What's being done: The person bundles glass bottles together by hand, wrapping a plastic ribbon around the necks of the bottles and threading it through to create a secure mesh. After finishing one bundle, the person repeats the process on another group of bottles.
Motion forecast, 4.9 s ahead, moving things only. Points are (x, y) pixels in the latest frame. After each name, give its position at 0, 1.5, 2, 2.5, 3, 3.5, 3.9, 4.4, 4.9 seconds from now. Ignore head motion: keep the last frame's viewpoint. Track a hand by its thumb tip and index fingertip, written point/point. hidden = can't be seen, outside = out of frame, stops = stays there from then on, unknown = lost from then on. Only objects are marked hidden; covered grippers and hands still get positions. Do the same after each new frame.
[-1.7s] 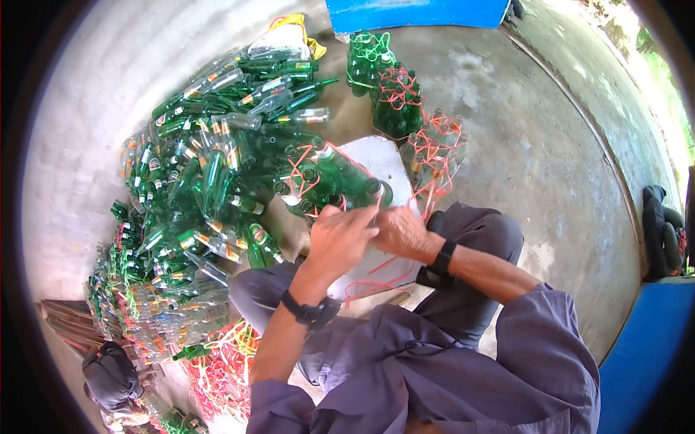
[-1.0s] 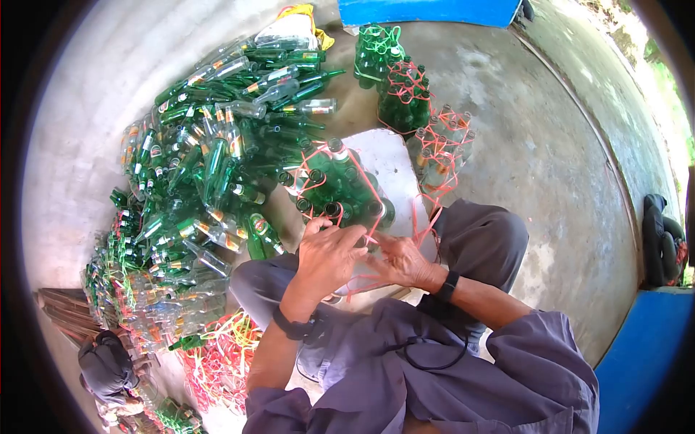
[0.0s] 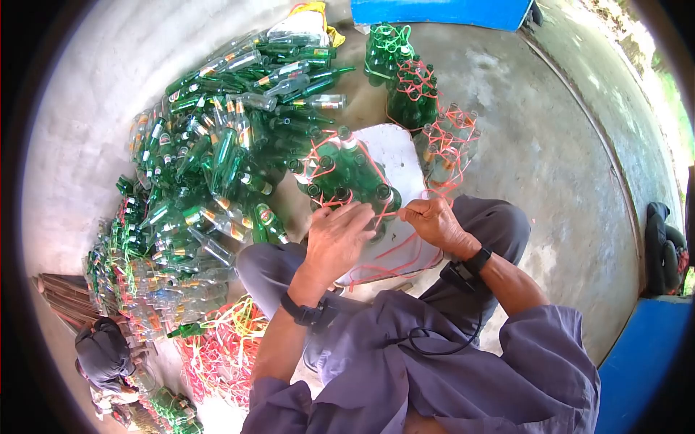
bundle of green glass bottles: (347, 179) (364, 182) (364, 182) (364, 182) (364, 182) (364, 182) (362, 185) (345, 189) (334, 188)
red plastic ribbon: (389, 215) (384, 205) (392, 208) (359, 206) (365, 206) (390, 208) (402, 207) (409, 203) (373, 182)
left hand: (373, 233)/(372, 212) (372, 218)/(377, 203) (381, 221)/(390, 207) (324, 195)/(330, 191) (333, 181)/(334, 180) (378, 211)/(373, 186) (380, 219)/(379, 186) (379, 221)/(379, 187) (377, 220)/(374, 190)
right hand: (402, 213)/(411, 218) (381, 209)/(392, 217) (383, 213)/(396, 223) (381, 221)/(393, 222) (390, 214)/(391, 220) (410, 212)/(414, 220) (420, 210)/(429, 216) (430, 204)/(439, 207) (368, 170)/(380, 168)

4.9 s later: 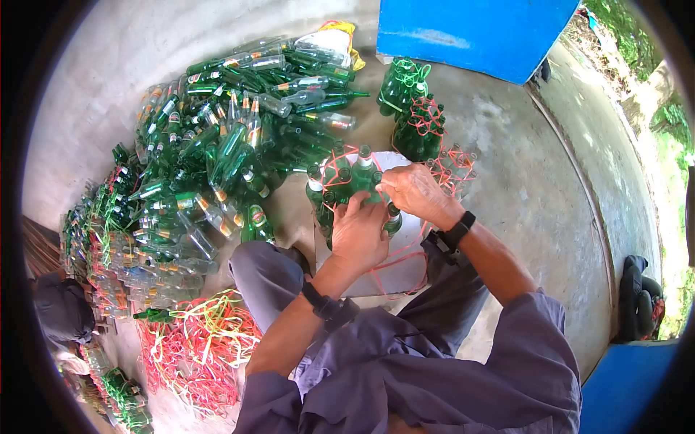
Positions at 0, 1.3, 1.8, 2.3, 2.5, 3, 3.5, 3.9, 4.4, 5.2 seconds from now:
red plastic ribbon: (384, 197) (382, 208) (381, 209) (380, 209) (380, 205) (380, 203) (380, 203) (379, 203) (372, 194) (370, 187)
left hand: (381, 234)/(384, 205) (355, 255)/(326, 229) (353, 238)/(317, 207) (339, 224)/(318, 181) (332, 221)/(320, 183) (368, 203)/(376, 197) (374, 201)/(380, 203) (370, 200)/(377, 194) (352, 182)/(357, 177) (347, 154)/(348, 151)
right hand: (383, 187)/(393, 187) (393, 206)/(387, 201) (389, 205)/(390, 204) (389, 208)/(394, 218) (384, 204)/(392, 212) (370, 205)/(385, 214) (375, 203)/(387, 210) (370, 200)/(388, 212) (379, 200)/(384, 210) (383, 201)/(385, 211)

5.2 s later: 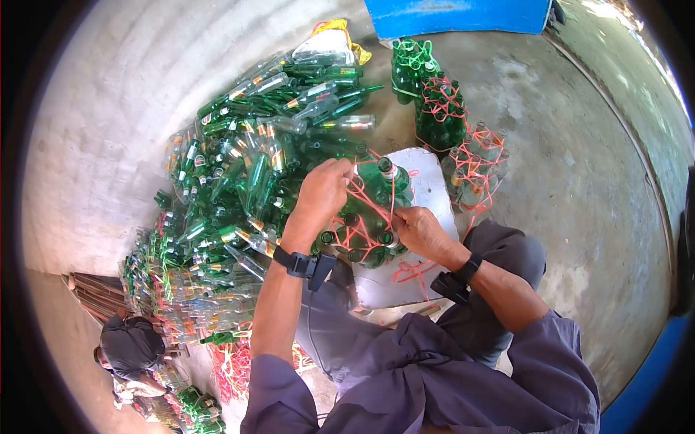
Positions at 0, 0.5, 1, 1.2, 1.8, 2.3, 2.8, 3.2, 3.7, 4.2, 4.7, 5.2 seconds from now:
red plastic ribbon: (377, 207) (376, 205) (379, 208) (385, 212) (397, 227) (403, 238) (389, 216) (385, 198) (395, 188) (397, 200) (404, 210) (394, 208)
left hand: (343, 179)/(344, 176) (347, 174)/(348, 170) (350, 175)/(354, 174) (359, 188)/(355, 176) (398, 242)/(378, 189) (399, 240)/(378, 191) (397, 241)/(374, 191) (396, 238)/(367, 189) (394, 235)/(367, 188) (392, 236)/(367, 189) (392, 239)/(368, 192) (369, 266)/(324, 239)
right hand: (394, 220)/(400, 227) (392, 219)/(399, 226) (398, 221)/(406, 231) (399, 226)/(407, 234) (408, 247)/(404, 238) (410, 264)/(414, 258) (404, 217)/(409, 213) (373, 189)/(390, 185) (401, 185)/(402, 182) (398, 197)/(410, 212) (404, 201)/(410, 216) (405, 201)/(401, 207)

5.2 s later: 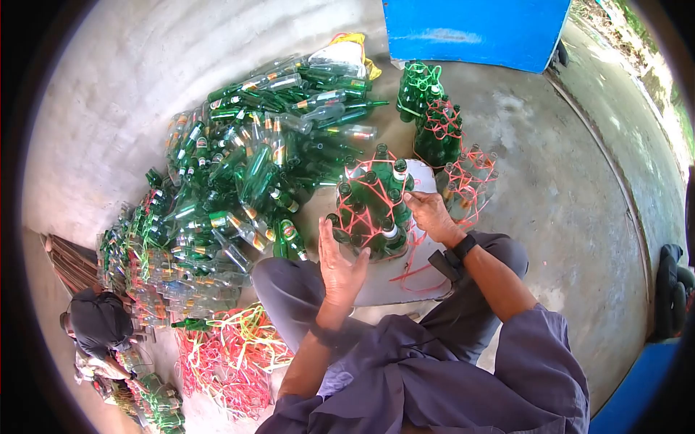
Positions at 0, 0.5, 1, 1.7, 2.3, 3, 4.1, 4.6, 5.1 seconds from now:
red plastic ribbon: (394, 203) (393, 207) (394, 206) (400, 201) (399, 201) (386, 193) (394, 199) (405, 209) (408, 210)
left hand: (366, 253)/(330, 220) (353, 239)/(317, 208) (340, 242)/(315, 206) (400, 213)/(397, 179) (397, 205)/(396, 181) (363, 179)/(364, 177) (373, 178)/(376, 170) (388, 217)/(389, 185) (389, 218)/(387, 187)
right hand: (405, 197)/(400, 203) (400, 206)/(406, 216) (407, 208)/(405, 210) (397, 204)/(405, 217) (395, 206)/(405, 217) (397, 199)/(401, 210) (411, 213)/(419, 222) (416, 219)/(422, 225) (423, 224)/(429, 229)

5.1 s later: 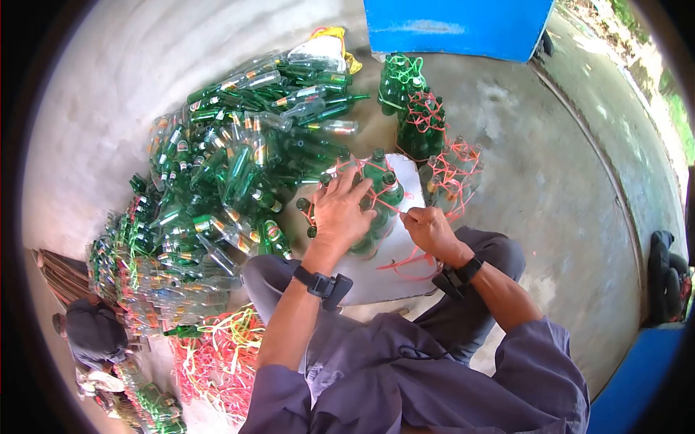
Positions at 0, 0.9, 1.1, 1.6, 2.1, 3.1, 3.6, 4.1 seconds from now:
bundle of green glass bottles: (356, 203) (349, 200) (350, 200) (352, 202) (351, 195) stops
red plastic ribbon: (391, 207) (384, 172) (381, 176) (380, 183) (376, 202) (381, 201) (377, 199) (385, 197)
left hand: (372, 216)/(368, 185) (371, 213)/(365, 182) (359, 232)/(351, 203) (349, 253)/(336, 244) (306, 208)/(313, 199) (376, 214)/(369, 193) (375, 207)/(368, 193) (381, 213)/(372, 197)
right hand: (406, 221)/(414, 226) (392, 171)/(395, 173) (394, 178)/(392, 175) (406, 179)/(409, 180) (389, 207)/(397, 217) (387, 204)/(393, 211) (383, 200)/(386, 207) (396, 194)/(408, 204)

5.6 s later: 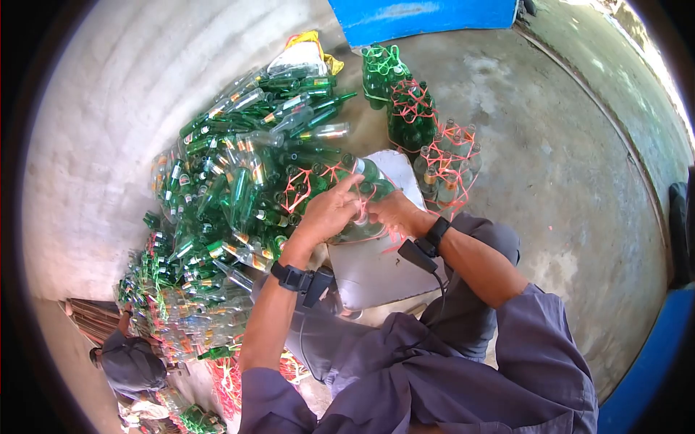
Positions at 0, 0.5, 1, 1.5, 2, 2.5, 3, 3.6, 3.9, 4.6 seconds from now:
red plastic ribbon: (364, 204) (364, 204) (358, 202) (361, 204) (372, 209) (373, 229) (378, 242) (383, 249) (377, 242) (384, 230)
left hand: (356, 206)/(359, 178) (362, 201)/(368, 179) (344, 190)/(345, 184) (353, 187)/(352, 180) (355, 204)/(352, 199) (409, 264)/(406, 242) (415, 305)/(413, 280) (407, 342)/(414, 328) (388, 331)/(388, 318) (366, 214)/(366, 208)
right hand: (365, 210)/(373, 220) (363, 204)/(371, 219) (365, 204)/(374, 223) (371, 210)/(381, 226) (382, 201)/(395, 202) (366, 214)/(373, 226) (372, 215)/(378, 225) (377, 206)/(372, 214) (379, 207)/(379, 216) (382, 214)/(381, 214)

